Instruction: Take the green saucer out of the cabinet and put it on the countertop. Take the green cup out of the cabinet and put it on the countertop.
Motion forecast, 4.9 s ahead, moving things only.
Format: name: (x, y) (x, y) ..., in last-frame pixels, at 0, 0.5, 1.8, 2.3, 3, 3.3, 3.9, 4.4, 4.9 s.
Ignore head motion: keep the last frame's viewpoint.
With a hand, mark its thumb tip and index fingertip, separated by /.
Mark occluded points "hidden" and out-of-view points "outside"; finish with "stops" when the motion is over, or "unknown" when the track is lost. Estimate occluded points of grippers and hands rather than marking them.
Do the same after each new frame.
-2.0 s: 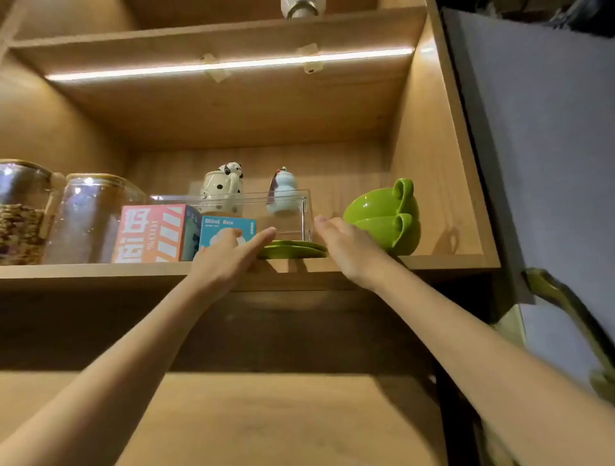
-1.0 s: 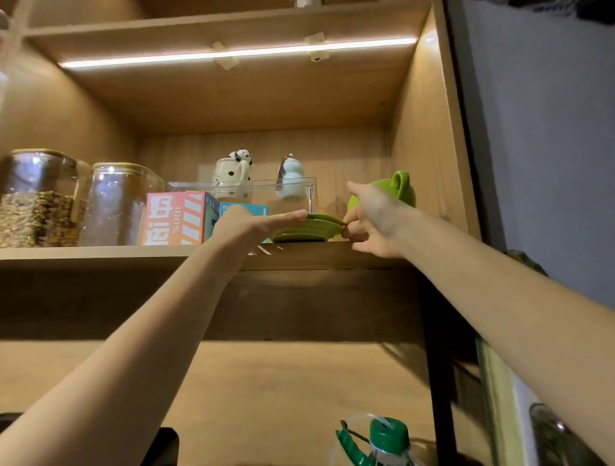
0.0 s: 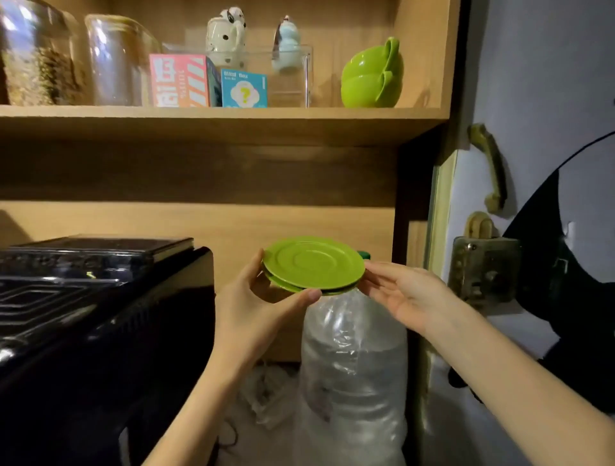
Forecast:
green saucer: (313, 261) (295, 432) outside stops
green saucer: (309, 284) (295, 463) outside outside stops
left hand: (325, 302)/(286, 248) outside/(258, 406) outside outside (332, 436)/(331, 439) (365, 312)/(360, 315) (371, 93)/(365, 98) (376, 70)/(342, 67) (376, 83)/(366, 99)
right hand: (358, 267)/(358, 266) (341, 432)/(334, 422) outside outside (338, 455)/(331, 438) (370, 339)/(358, 321) (400, 133)/(391, 117) (408, 55)/(407, 41) (413, 45)/(402, 76)

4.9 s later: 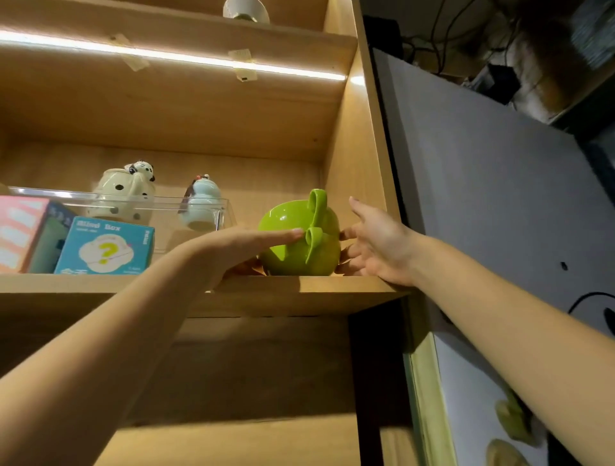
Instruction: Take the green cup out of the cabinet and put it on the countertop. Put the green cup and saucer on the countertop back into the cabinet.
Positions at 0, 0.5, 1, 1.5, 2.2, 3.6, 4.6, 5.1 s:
green cup: (299, 217) (297, 190) (270, 184) hidden hidden hidden hidden hidden
green cup: (300, 253) (299, 241) (268, 292) hidden hidden hidden hidden hidden
left hand: (304, 241)/(290, 261) (317, 212)/(283, 233) (296, 208)/(245, 276) unknown
right hand: (346, 199)/(339, 234) (354, 167)/(344, 218) (394, 149)/(351, 252) outside unknown

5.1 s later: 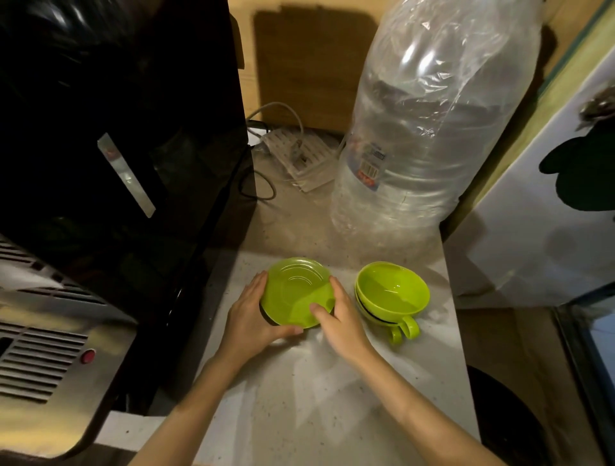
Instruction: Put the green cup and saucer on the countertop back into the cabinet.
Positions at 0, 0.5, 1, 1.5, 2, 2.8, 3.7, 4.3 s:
green saucer: (298, 291) (285, 362) (283, 375) (285, 385) stops
green cup: (392, 290) (392, 290) (392, 290) (392, 290) (392, 290) (381, 272) (300, 278) (300, 276)
left hand: (307, 333)/(268, 267) (294, 417)/(253, 334) (290, 431)/(254, 341) (301, 408)/(264, 330) (374, 287)/(376, 288) (357, 279)/(361, 279) (277, 290)/(267, 275) (325, 274)/(327, 276)
right hand: (311, 303)/(329, 273) (305, 378)/(320, 333) (303, 388)/(318, 343) (317, 381)/(328, 340) (439, 296)/(434, 308) (412, 279)/(417, 286) (325, 287)/(330, 288) (379, 265)/(376, 273)

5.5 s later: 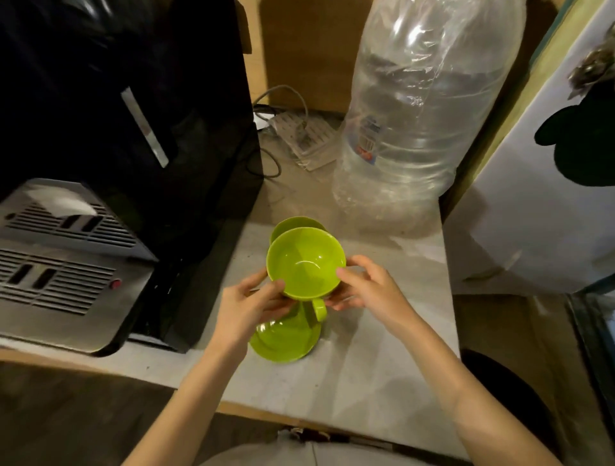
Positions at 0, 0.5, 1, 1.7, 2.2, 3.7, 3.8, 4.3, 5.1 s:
green saucer: (285, 333) (285, 333) (285, 333) (282, 351) (300, 346) hidden hidden hidden hidden
green cup: (306, 263) (278, 315) (281, 315) (282, 315) (302, 303) hidden hidden hidden hidden
left hand: (285, 283)/(281, 265) (257, 337)/(250, 316) (249, 326)/(250, 316) (257, 339)/(251, 333) (272, 333)/(272, 319) unknown
right hand: (333, 269)/(333, 266) (305, 320)/(300, 319) (316, 305)/(311, 313) (314, 324)/(315, 320) (342, 319)/(342, 314) unknown

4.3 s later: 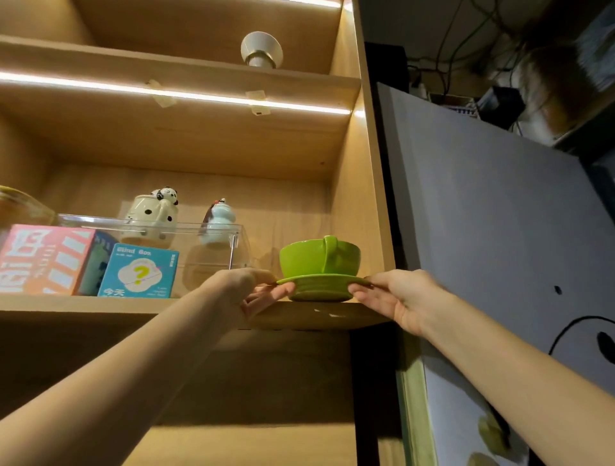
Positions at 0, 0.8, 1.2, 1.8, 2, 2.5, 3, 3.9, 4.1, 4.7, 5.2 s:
green cup: (320, 258) (318, 274) stops
right hand: (368, 283)/(362, 286) (381, 276)/(369, 262) (348, 325)/(356, 280) (338, 329)/(351, 284) (336, 326)/(345, 288) outside unknown

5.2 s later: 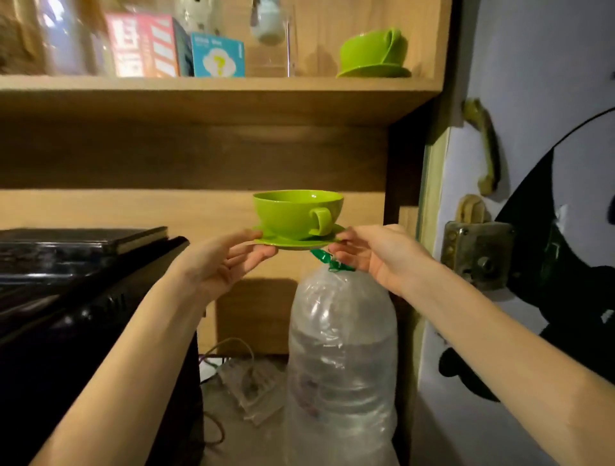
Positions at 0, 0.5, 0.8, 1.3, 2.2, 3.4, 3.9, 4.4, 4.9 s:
green saucer: (299, 239) (304, 71) (297, 33) (288, 58) (285, 65) (281, 65) (289, 61) (281, 66) (283, 63)
green cup: (298, 212) (304, 44) (296, 0) (284, 28) (284, 41) (283, 43) (284, 40) (281, 46) (286, 41)
left hand: (260, 234)/(268, 239) (270, 70)/(276, 76) (265, 28)/(267, 31) (259, 53)/(256, 55) (270, 79)/(251, 37) (279, 95)/(257, 49) (298, 100)/(279, 44) (301, 123)/(283, 77) (335, 104)/(323, 43)
right hand: (338, 237)/(335, 238) (350, 86)/(348, 77) (339, 44)/(336, 35) (324, 54)/(316, 52) (311, 77)/(312, 43) (278, 92)/(283, 44) (300, 90)/(304, 52) (302, 97)/(305, 56) (332, 95)/(338, 50)

